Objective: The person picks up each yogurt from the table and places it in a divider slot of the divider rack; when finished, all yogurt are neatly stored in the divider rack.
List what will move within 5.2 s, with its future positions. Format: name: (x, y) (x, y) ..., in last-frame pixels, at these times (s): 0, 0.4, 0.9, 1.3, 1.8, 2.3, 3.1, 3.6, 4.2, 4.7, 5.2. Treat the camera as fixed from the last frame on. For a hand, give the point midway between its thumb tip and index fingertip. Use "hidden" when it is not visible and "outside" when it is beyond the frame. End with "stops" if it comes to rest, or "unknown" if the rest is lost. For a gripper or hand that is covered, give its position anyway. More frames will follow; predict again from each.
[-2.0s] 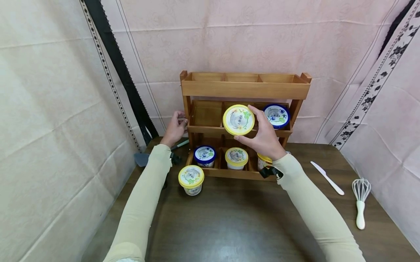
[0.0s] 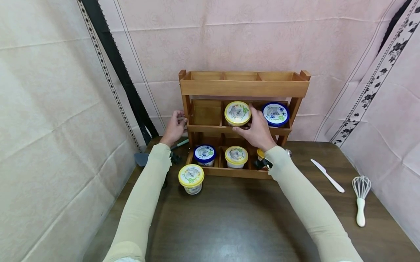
yogurt cup with yellow lid: (192, 178) (192, 178) (192, 178) (192, 178) (192, 178) (192, 178) (192, 177) (197, 172) (199, 162) (199, 146) (201, 131)
right hand: (240, 116) (243, 120) (230, 135) (215, 146) (198, 159) (192, 170) (192, 173) (197, 170) (199, 159) (199, 146) (201, 132)

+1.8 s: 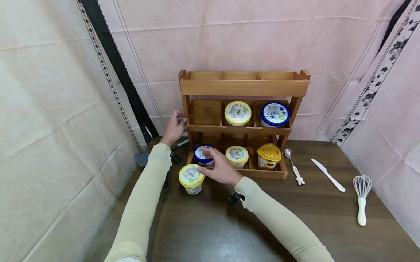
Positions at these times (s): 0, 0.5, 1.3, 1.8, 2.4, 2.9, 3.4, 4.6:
yogurt cup with yellow lid: (192, 178) (192, 178) (192, 177) (197, 172) (199, 161) (199, 146) (201, 131) (201, 112)
right hand: (198, 159) (192, 170) (192, 173) (197, 170) (199, 159) (199, 146) (201, 131) (201, 112)

